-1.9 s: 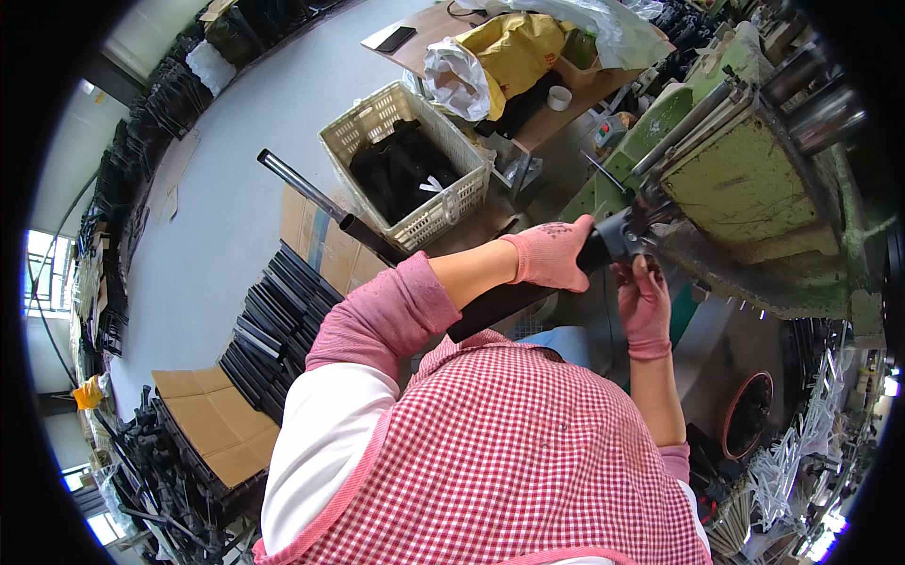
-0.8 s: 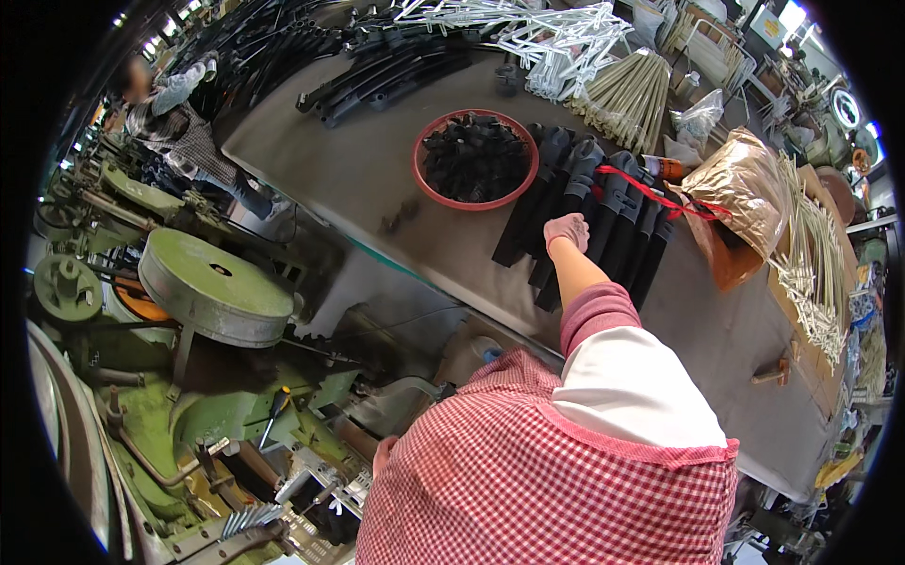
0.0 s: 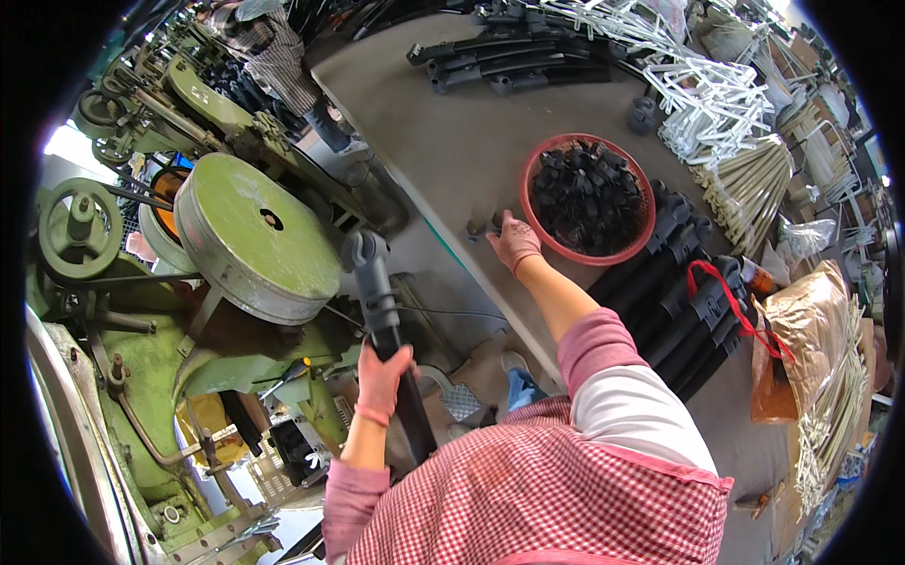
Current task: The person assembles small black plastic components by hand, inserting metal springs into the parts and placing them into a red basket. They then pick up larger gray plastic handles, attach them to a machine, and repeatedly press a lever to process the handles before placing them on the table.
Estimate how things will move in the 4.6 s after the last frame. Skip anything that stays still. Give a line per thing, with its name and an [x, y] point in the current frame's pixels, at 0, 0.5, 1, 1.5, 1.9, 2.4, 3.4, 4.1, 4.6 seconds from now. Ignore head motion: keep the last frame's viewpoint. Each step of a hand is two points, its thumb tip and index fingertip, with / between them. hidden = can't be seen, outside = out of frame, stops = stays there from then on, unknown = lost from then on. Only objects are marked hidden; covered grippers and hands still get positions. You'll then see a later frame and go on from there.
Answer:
black tube handle with gray plastic head: [389, 346] [373, 387] [352, 457] [321, 509] [324, 507] [334, 494] [350, 531] hidden hidden
small dark plastic clip with spring: [498, 222] [436, 339] [340, 437] [298, 485] [295, 481] [307, 464] hidden hidden hidden
left hand: [409, 347]/[395, 333] [394, 396]/[344, 359] [376, 467]/[328, 438] [335, 507]/[291, 502] [334, 507]/[295, 490] [342, 496]/[317, 480] [349, 522]/[349, 519] [407, 449]/[403, 432] [445, 389]/[452, 371]
right hand: [490, 235]/[504, 217] [455, 339]/[451, 331] [361, 427]/[370, 426] [306, 470]/[301, 467] [306, 468]/[302, 463] [316, 457]/[324, 454] [442, 396]/[449, 400] [612, 271]/[625, 279] [602, 277]/[617, 272]

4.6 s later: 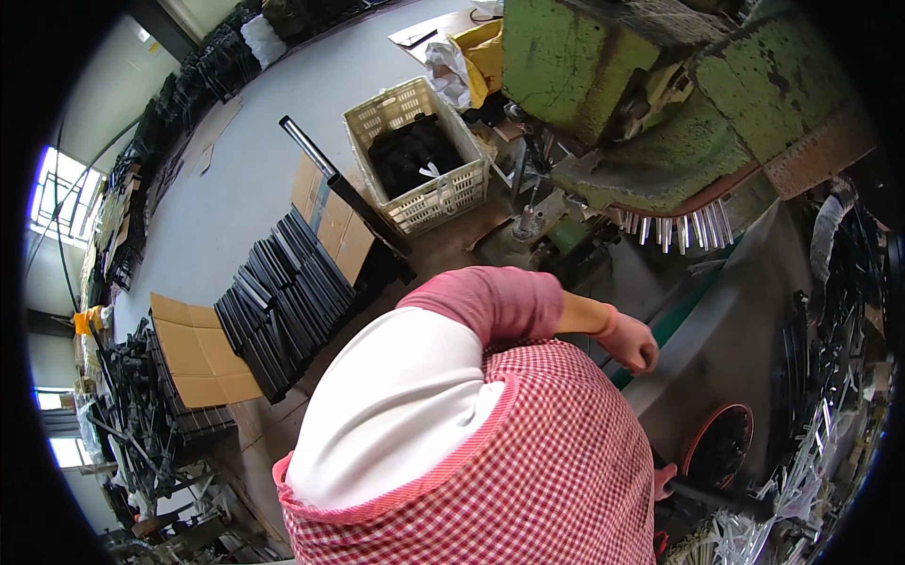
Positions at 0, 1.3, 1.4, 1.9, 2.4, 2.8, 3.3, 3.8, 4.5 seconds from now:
black tube handle with gray plastic head: [703, 493] [639, 313] [630, 317] [621, 303] [539, 264] [500, 236] [492, 234] [500, 236] [485, 204]
small dark plastic clip with spring: hidden [700, 362] [697, 357] [656, 316] [583, 244] [553, 208] [550, 213] [557, 216] hidden
left hand: [637, 372]/[643, 373] [641, 333]/[651, 294] [632, 334]/[646, 286] [620, 325]/[627, 283] [555, 278]/[543, 234] [528, 239]/[513, 198] [523, 240]/[512, 212] [529, 247]/[516, 213] [518, 224]/[518, 194]
right hand: [675, 465]/[672, 474] [694, 358]/[698, 369] [691, 353]/[697, 361] [663, 331]/[662, 327] [596, 260]/[596, 266] [568, 215]/[564, 202] [562, 223]/[561, 219] [568, 227]/[565, 232] [569, 221]/[566, 226]

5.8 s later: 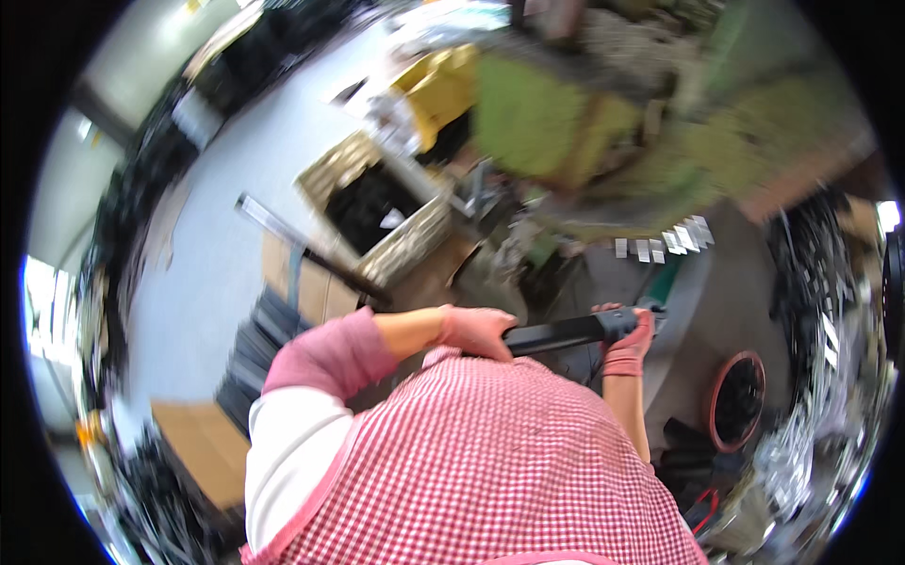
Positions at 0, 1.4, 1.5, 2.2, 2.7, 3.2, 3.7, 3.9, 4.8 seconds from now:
black tube handle with gray plastic head: [577, 331] [672, 467] [672, 467] [672, 467] hidden hidden hidden hidden hidden
left hand: [507, 363]/[513, 339] [454, 299]/[452, 302] [461, 301]/[459, 304] [691, 354]/[689, 352] [732, 345]/[737, 343] [725, 365]/[728, 359] [726, 364]/[730, 360] [724, 363]/[728, 359] [745, 362]/[744, 364]
right hand: [639, 306]/[625, 307] [609, 443]/[603, 443] [618, 445]/[612, 444] [699, 369]/[701, 372] [689, 382]/[687, 380] [698, 355]/[689, 363] [666, 364]/[661, 360] [677, 365]/[671, 365] [761, 400]/[760, 397]

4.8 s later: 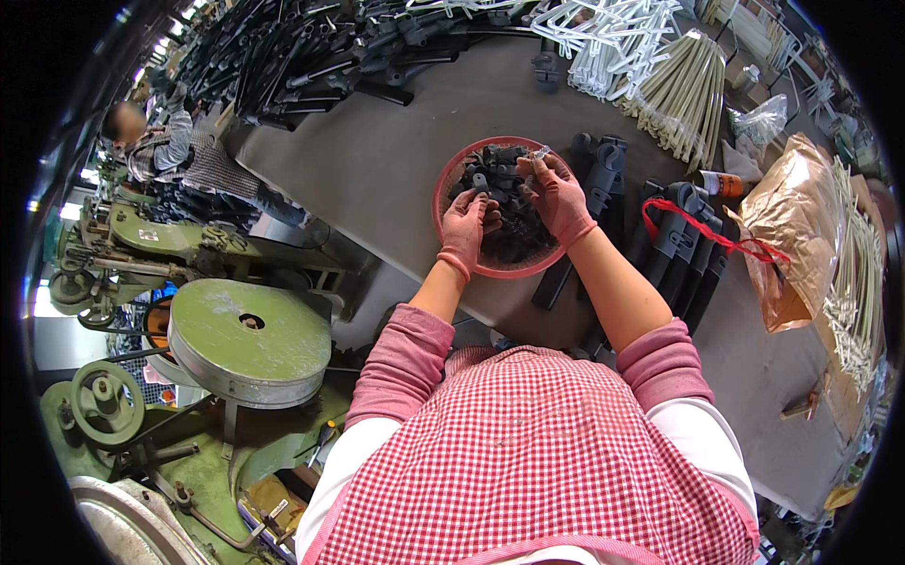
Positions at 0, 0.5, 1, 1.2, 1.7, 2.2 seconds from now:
small dark plastic clip: [479, 186] [500, 197] [489, 206] [483, 208] [518, 216] [529, 256]
small metal spring: [539, 154] [518, 223] [563, 200] [545, 192] [532, 228] [534, 271]
left hand: [480, 194]/[484, 192] [504, 215]/[511, 199] [509, 219]/[509, 216] [502, 215]/[503, 212] [521, 227]/[531, 227] [519, 270]/[527, 263]
right hand: [538, 160]/[533, 158] [532, 219]/[525, 230] [565, 203]/[562, 200] [552, 193]/[543, 191] [543, 228]/[537, 226] [539, 268]/[531, 269]

